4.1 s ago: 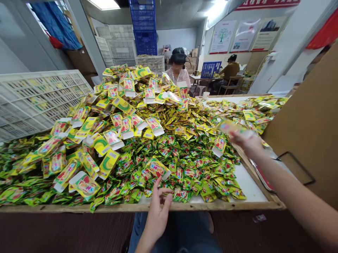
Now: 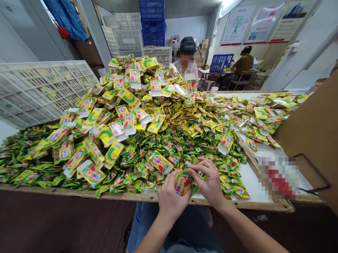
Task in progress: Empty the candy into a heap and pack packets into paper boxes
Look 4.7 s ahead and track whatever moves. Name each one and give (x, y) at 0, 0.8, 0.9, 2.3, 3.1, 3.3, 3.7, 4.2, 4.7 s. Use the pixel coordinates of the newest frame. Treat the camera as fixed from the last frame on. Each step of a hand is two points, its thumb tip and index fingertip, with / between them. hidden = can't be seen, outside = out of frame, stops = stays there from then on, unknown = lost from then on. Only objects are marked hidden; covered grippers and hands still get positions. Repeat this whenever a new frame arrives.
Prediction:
yellow paper candy box: (183, 182) (183, 172) (184, 173) hidden hidden hidden hidden hidden hidden
bunch of candy packets: hidden hidden hidden hidden hidden hidden hidden (191, 184) (212, 167)
left hand: (187, 186)/(179, 172) (176, 174)/(175, 167) (177, 175)/(176, 171) (185, 200)/(187, 192) (171, 149)/(170, 145) unknown
right hand: (188, 168)/(186, 169) (191, 174)/(185, 174) (189, 178)/(182, 179) (192, 133)/(193, 131) unknown

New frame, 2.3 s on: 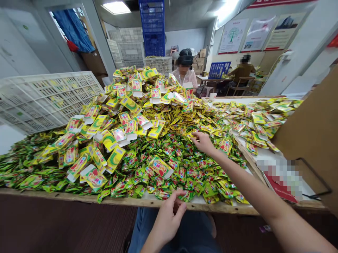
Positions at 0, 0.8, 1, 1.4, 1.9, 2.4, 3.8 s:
yellow paper candy box: (161, 167) (161, 167) (161, 167) (161, 167) (161, 167) (166, 166) (178, 185)
bunch of candy packets: hidden hidden hidden hidden (190, 188) (211, 171) (184, 170)
left hand: (185, 204)/(186, 197) (171, 154)/(170, 150) unknown

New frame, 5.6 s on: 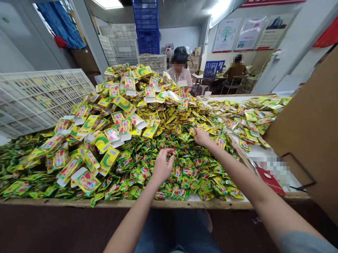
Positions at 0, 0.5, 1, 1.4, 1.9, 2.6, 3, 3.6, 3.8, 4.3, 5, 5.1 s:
yellow paper candy box: (152, 129) (152, 129) (152, 129) (152, 129) (153, 125) (179, 168) (179, 172) (181, 172) (180, 166) (205, 160) hidden hidden
bunch of candy packets: hidden (199, 136) (184, 160) (183, 163) (200, 169) (191, 159) hidden hidden hidden hidden hidden hidden
left hand: (172, 157)/(173, 152) (176, 148)/(178, 147) (180, 171)/(184, 170) (180, 177)/(183, 177) (151, 134)/(152, 127) (184, 173)/(175, 160) (185, 174)/(175, 162) (182, 180)/(179, 166) (180, 172)/(171, 158) (176, 185)/(169, 174) (157, 145)/(157, 139) (154, 139)/(157, 133)
right hand: (192, 136)/(192, 131) (196, 136)/(195, 138) (187, 159)/(189, 159) (186, 161)/(186, 163) (197, 168)/(198, 170) (188, 161)/(184, 159) (182, 159)/(188, 160) (176, 182)/(179, 182) (180, 169)/(177, 168) (206, 155)/(205, 147) (181, 142)/(182, 137) (183, 142)/(183, 138)

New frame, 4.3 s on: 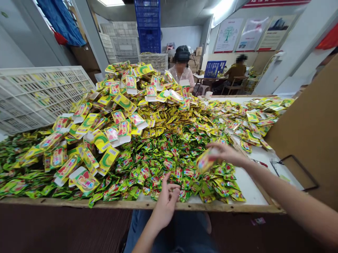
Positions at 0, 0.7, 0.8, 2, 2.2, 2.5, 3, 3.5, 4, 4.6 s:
yellow paper candy box: (125, 130) (125, 130) (125, 130) (125, 130) (125, 130) (125, 128) (174, 157) (166, 163) (175, 173) (175, 173)
bunch of candy packets: hidden hidden hidden (177, 165) (181, 168) (195, 167) (183, 166) (195, 164) (187, 164) hidden
left hand: (177, 186)/(170, 174) (157, 145)/(157, 138) (155, 139)/(158, 132) (175, 157)/(173, 163) (175, 160)/(172, 166) (132, 134)/(119, 124) (162, 163)/(169, 151) (173, 167)/(163, 158) (178, 176)/(171, 166) (176, 178)/(169, 165)
right hand: (208, 155)/(207, 147) (182, 141)/(183, 136) (184, 142)/(183, 137) (178, 157)/(174, 163) (180, 170)/(179, 171) (193, 170)/(191, 171) (182, 166)/(177, 163) (191, 167)/(187, 165) (186, 168)/(180, 166) (180, 166)/(176, 170)

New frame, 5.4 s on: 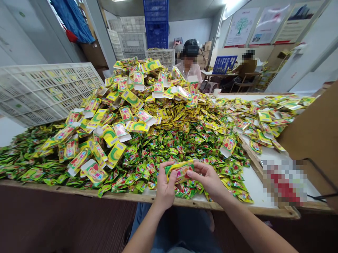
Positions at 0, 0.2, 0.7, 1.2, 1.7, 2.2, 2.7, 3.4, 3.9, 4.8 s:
yellow paper candy box: (145, 117) (145, 117) (145, 117) (145, 117) (145, 117) (145, 117) (145, 117) (145, 117) (149, 116) (186, 165)
bunch of candy packets: hidden hidden hidden hidden hidden (188, 160) (211, 164) (198, 148) (204, 169) (199, 158)
left hand: (173, 170)/(173, 165) (170, 169)/(174, 164) (180, 174)/(176, 169) (168, 185)/(165, 175) (169, 189)/(169, 182) (192, 163)/(187, 161) (181, 141)/(184, 140) (184, 143)/(182, 142) (160, 126)/(166, 123) (187, 170)/(184, 157)
right hand: (186, 171)/(184, 171) (185, 171)/(182, 170) (187, 173)/(192, 160) (249, 108)/(243, 111) (192, 140)/(202, 140) (187, 163)/(195, 165) (205, 158)/(207, 160) (197, 143)/(198, 148) (203, 168)/(205, 172) (192, 161)/(192, 156)

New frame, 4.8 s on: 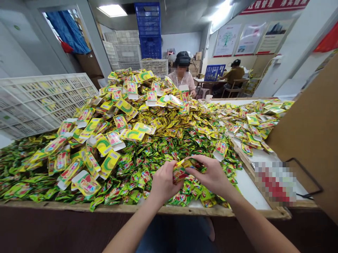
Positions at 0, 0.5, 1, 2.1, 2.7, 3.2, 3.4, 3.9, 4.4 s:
yellow paper candy box: (133, 135) (133, 135) (133, 135) (133, 135) (133, 135) (133, 135) (133, 135) (132, 135) (165, 153)
bunch of candy packets: hidden hidden hidden hidden hidden (189, 161) (183, 167) (194, 171) (181, 168)
left hand: (181, 176)/(177, 163) (184, 178)/(176, 165) (172, 172)/(168, 165) (176, 202)/(175, 191) (175, 133)/(172, 129) (182, 167)/(189, 165) (178, 176)/(185, 172) (142, 148)/(148, 140) (162, 155)/(152, 149)
right hand: (184, 167)/(184, 161) (180, 164)/(182, 164) (179, 171)/(177, 173) (192, 141)/(194, 139) (203, 152)/(203, 151) (192, 160)/(195, 159) (186, 168)/(185, 164) (193, 171)/(196, 165) (185, 166)/(183, 158)

